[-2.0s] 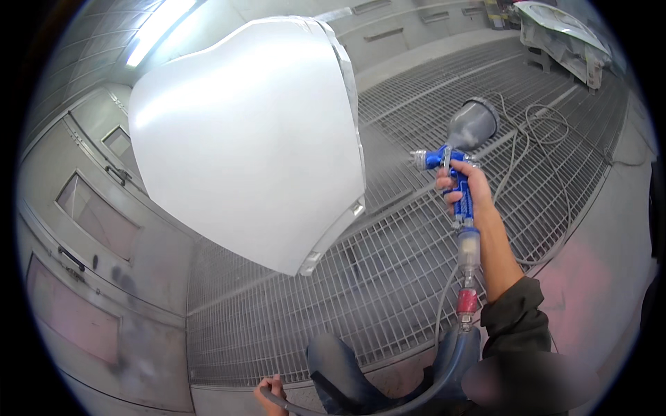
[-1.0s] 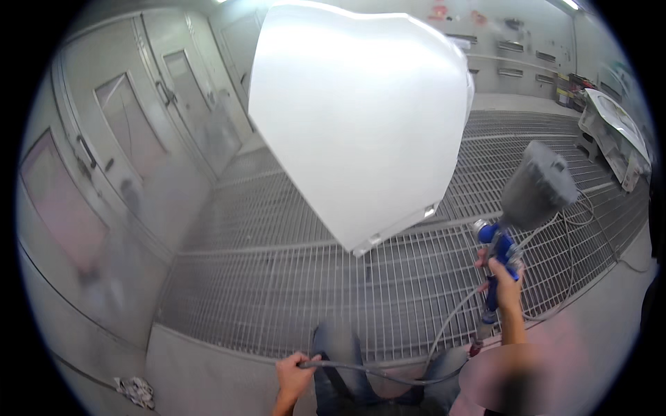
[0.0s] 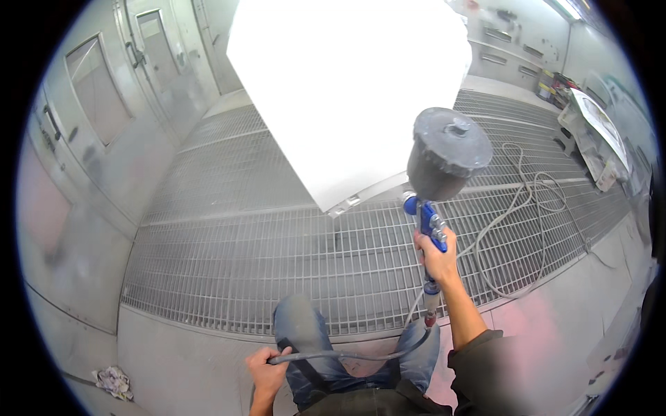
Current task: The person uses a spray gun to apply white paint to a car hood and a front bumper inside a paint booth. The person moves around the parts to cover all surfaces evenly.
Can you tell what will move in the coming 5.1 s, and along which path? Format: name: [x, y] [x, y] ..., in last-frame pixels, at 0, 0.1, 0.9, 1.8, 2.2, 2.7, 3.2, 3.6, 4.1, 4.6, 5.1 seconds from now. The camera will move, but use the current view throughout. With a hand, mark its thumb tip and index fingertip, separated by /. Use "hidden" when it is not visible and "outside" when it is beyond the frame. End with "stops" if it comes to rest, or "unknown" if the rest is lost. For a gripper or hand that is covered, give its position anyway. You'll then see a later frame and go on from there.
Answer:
blue spray gun with gray paint cup: [428, 211] [437, 210] [394, 218] [440, 292] [455, 279] [500, 206] [465, 193] [362, 208] [429, 178] [492, 156] [340, 141]
gray air hose: [356, 356] [359, 354] [341, 374] [319, 367] [319, 367] [319, 367] [363, 370] [335, 382] [349, 369] [363, 354] [324, 377]
left hand: [291, 350]/[278, 358] [291, 350]/[279, 358] [267, 346]/[259, 357] [424, 345]/[407, 338] [458, 311]/[445, 315] [337, 358]/[324, 341] [291, 367]/[276, 351] [268, 364]/[258, 362] [271, 355]/[260, 356] [280, 341]/[266, 345] [237, 345]/[235, 351]
right hand: [414, 238]/[415, 230] [428, 234]/[427, 231] [392, 250]/[394, 227] [431, 313]/[440, 283] [441, 303]/[461, 272] [489, 232]/[484, 210] [458, 209]/[456, 222] [355, 235]/[362, 214] [421, 200]/[424, 213] [483, 173]/[486, 181] [330, 169]/[333, 166]

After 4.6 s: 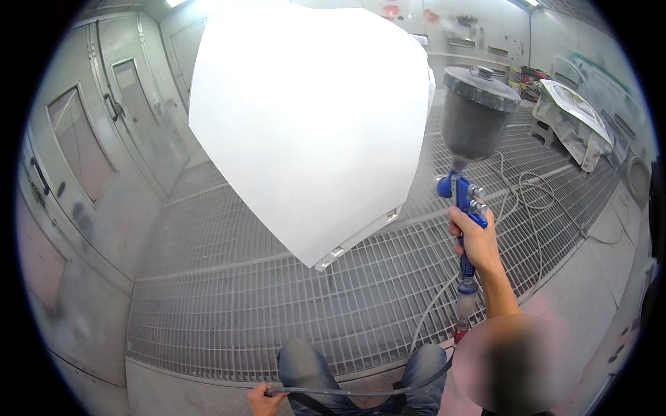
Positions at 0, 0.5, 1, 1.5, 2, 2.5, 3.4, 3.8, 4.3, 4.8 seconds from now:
blue spray gun with gray paint cup: [461, 188] [299, 211] [359, 166] [482, 140] [352, 133] [233, 99] [446, 86] [301, 47] [298, 20] [467, 41]
gray air hose: [364, 393] outside [347, 404] [372, 380] [284, 399] outside outside outside outside outside
left hand: [283, 389]/[271, 394] [243, 396]/[242, 402] [251, 386]/[247, 392] [268, 378]/[267, 379] [234, 378]/[232, 382] [203, 398]/[193, 404] [213, 415]/[213, 411] [182, 414]/outside [166, 403]/[152, 408] [210, 400]/[210, 403]
right hand: [454, 208]/[458, 215] [293, 241]/[298, 235] [353, 197]/[362, 206] [473, 159]/[475, 174] [344, 162]/[352, 177] [214, 128]/[228, 149] [446, 102]/[446, 110] [287, 56]/[293, 73] [287, 27]/[298, 36] [469, 53]/[476, 61]

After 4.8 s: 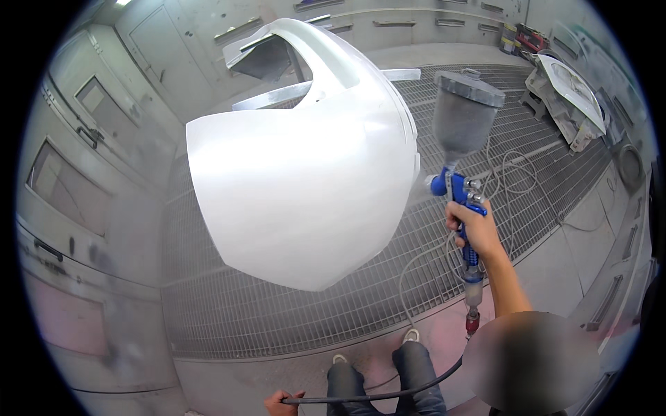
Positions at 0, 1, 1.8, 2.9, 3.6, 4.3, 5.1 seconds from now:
blue spray gun with gray paint cup: [455, 184] [216, 201] [460, 100] [337, 37] [457, 74] [462, 320] [425, 351]
gray air hose: [385, 396] outside [412, 378] [440, 392] [454, 361] [354, 408] [316, 397]
left hand: [292, 393]/[291, 394] [258, 409]/outside [306, 390]/[303, 397] [323, 395]/[321, 403] [336, 396]/[329, 406] [316, 399]/[303, 408] [308, 389]/[296, 397]
right hand: [450, 206]/[453, 217] [227, 230]/[238, 237] [456, 119]/[463, 127] [348, 47]/[353, 53] [458, 84]/[453, 91] [455, 330]/[456, 321] [414, 359]/[408, 360]

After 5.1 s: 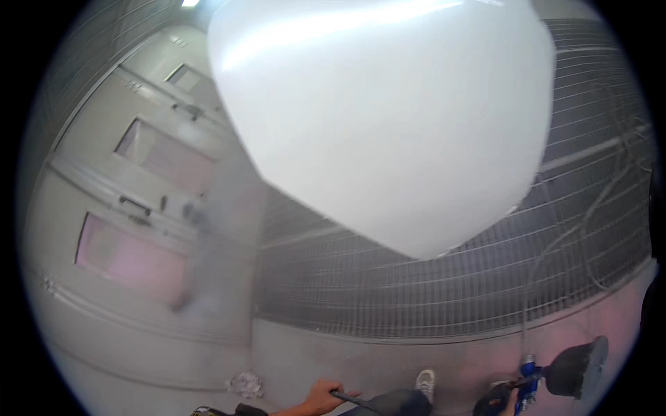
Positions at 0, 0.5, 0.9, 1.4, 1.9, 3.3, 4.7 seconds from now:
blue spray gun with gray paint cup: [533, 376] hidden hidden hidden hidden outside outside
gray air hose: [364, 405] outside [582, 360] [647, 192] [623, 106] outside outside
left hand: [359, 391]/[339, 396] outside outside unknown

